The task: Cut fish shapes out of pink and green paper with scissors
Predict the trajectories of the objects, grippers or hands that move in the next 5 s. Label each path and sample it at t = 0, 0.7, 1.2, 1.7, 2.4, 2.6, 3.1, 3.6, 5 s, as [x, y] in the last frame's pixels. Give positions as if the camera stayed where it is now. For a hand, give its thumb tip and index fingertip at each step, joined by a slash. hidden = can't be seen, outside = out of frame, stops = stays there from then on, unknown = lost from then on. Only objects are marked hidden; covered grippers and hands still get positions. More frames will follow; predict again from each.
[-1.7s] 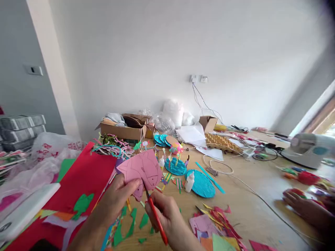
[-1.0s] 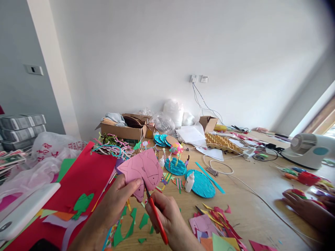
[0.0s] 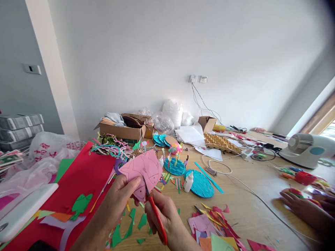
pink paper fish: [140, 177] [140, 177] [141, 178] [140, 180] [140, 182] [140, 182] [138, 184] [139, 185] [138, 188]
left hand: [143, 177]/[136, 189] [141, 178]/[140, 188] [142, 177]/[144, 187] unknown
right hand: [140, 199]/[147, 214] [143, 201]/[148, 215] [141, 202]/[150, 215] [142, 201]/[152, 216] [144, 205]/[153, 217] stops

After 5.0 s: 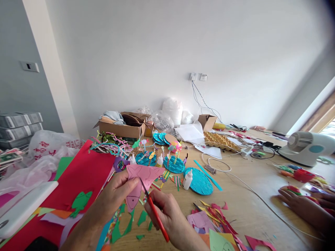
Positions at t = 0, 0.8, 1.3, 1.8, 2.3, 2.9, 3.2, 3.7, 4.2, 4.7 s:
red-handled scissors: [153, 208] [152, 208] [152, 207] [152, 207] [152, 207] [150, 209] [152, 210] [159, 221] [160, 222] [155, 219]
pink paper fish: [137, 185] [136, 186] [135, 186] [135, 187] [134, 189] [132, 192] [136, 192] [146, 192] [149, 191] [146, 190]
pink paper offcut: hidden hidden hidden hidden hidden hidden hidden [154, 169] [153, 167] [148, 165]
left hand: [141, 177]/[145, 183] [140, 175]/[148, 176] [140, 176]/[148, 176] [141, 176]/[149, 177] [141, 175]/[145, 180] [138, 173]/[138, 182] [140, 171]/[140, 176] [145, 175]/[143, 180] [147, 176]/[142, 183] [143, 175]/[139, 183]
right hand: [142, 202]/[153, 215] [142, 202]/[153, 213] [141, 203]/[154, 213] [141, 203]/[153, 213] [143, 202]/[154, 212] [140, 204]/[151, 214] [142, 202]/[150, 214] [142, 195]/[143, 209] [142, 193]/[144, 211] [139, 190]/[140, 209]

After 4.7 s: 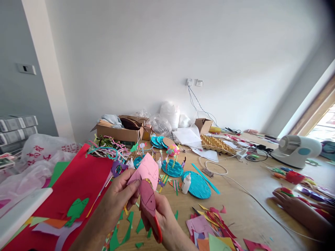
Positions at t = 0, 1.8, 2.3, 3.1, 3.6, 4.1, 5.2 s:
red-handled scissors: [157, 224] [158, 228] [157, 230] [156, 237] [155, 241] [154, 228] [171, 188]
pink paper fish: [147, 195] [148, 199] [148, 200] [147, 208] [147, 211] [142, 214] [138, 210]
pink paper offcut: [149, 169] [157, 173] [158, 176] [157, 180] [155, 179] [142, 177] [167, 207]
left hand: [144, 179]/[139, 188] [142, 181]/[139, 192] [143, 181]/[138, 193] [145, 184]/[139, 196] [147, 186]/[137, 198] [142, 187]/[133, 199] [145, 191]/[146, 194]
right hand: [141, 195]/[141, 215] [141, 202]/[138, 213] [138, 204]/[142, 217] unknown

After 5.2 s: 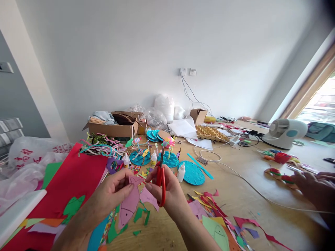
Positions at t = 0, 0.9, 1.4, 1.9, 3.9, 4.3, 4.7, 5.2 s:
red-handled scissors: [161, 178] [163, 176] [150, 221] [151, 226] hidden [150, 227] [157, 186] [157, 183]
pink paper fish: [129, 202] [146, 210] [138, 198] [139, 200] [141, 200] [141, 200] [138, 207] [137, 206]
left hand: [136, 184]/[137, 187] [146, 185]/[137, 196] [131, 174]/[125, 190] [135, 174]/[127, 190] [135, 176]/[126, 191] [135, 174]/[126, 192] [140, 182]/[129, 195] [144, 190]/[138, 199]
right hand: [142, 184]/[151, 179] [146, 180]/[154, 179] [129, 196]/[137, 205] [128, 198]/[135, 212] unknown

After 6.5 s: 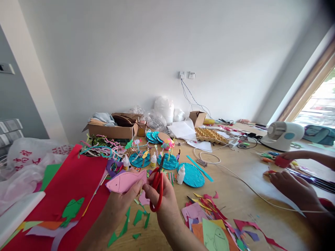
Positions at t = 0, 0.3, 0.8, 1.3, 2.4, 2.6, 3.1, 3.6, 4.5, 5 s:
red-handled scissors: [157, 183] [148, 193] [138, 203] [137, 202] [136, 206] [136, 206] [151, 183] [153, 180] [138, 207] [140, 206]
pink paper fish: [125, 182] [112, 181] [103, 180] [102, 180] [98, 175] [102, 175] [108, 182] [112, 186] [100, 182] [104, 183]
left hand: [142, 179]/[141, 183] [132, 174]/[131, 185] [125, 170]/[125, 178] [124, 169]/[124, 175] [123, 168]/[122, 170] [125, 169]/[122, 173] [131, 175]/[128, 177] [138, 175]/[134, 179] [124, 169]/[123, 174] [127, 172]/[128, 173]
right hand: [141, 184]/[148, 184] [136, 187]/[141, 194] [128, 199]/[134, 206] [127, 197]/[131, 205] [126, 203]/[133, 208] [127, 205]/[135, 208] [131, 183]/[140, 180] [137, 183]/[143, 179] [122, 202]/[135, 208] [131, 199]/[136, 207]

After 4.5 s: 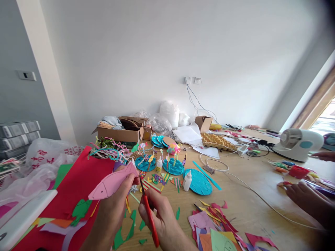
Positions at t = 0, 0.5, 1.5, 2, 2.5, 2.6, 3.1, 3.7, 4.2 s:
pink paper fish: [113, 183] [116, 185] [118, 185] [118, 183] stops
right hand: [133, 204]/[145, 211] [141, 202]/[146, 210] [142, 201]/[149, 210] [142, 199]/[149, 212] [141, 199]/[151, 214] [141, 200]/[152, 215] [140, 204]/[153, 215] [141, 205]/[154, 216] [142, 209]/[153, 218]

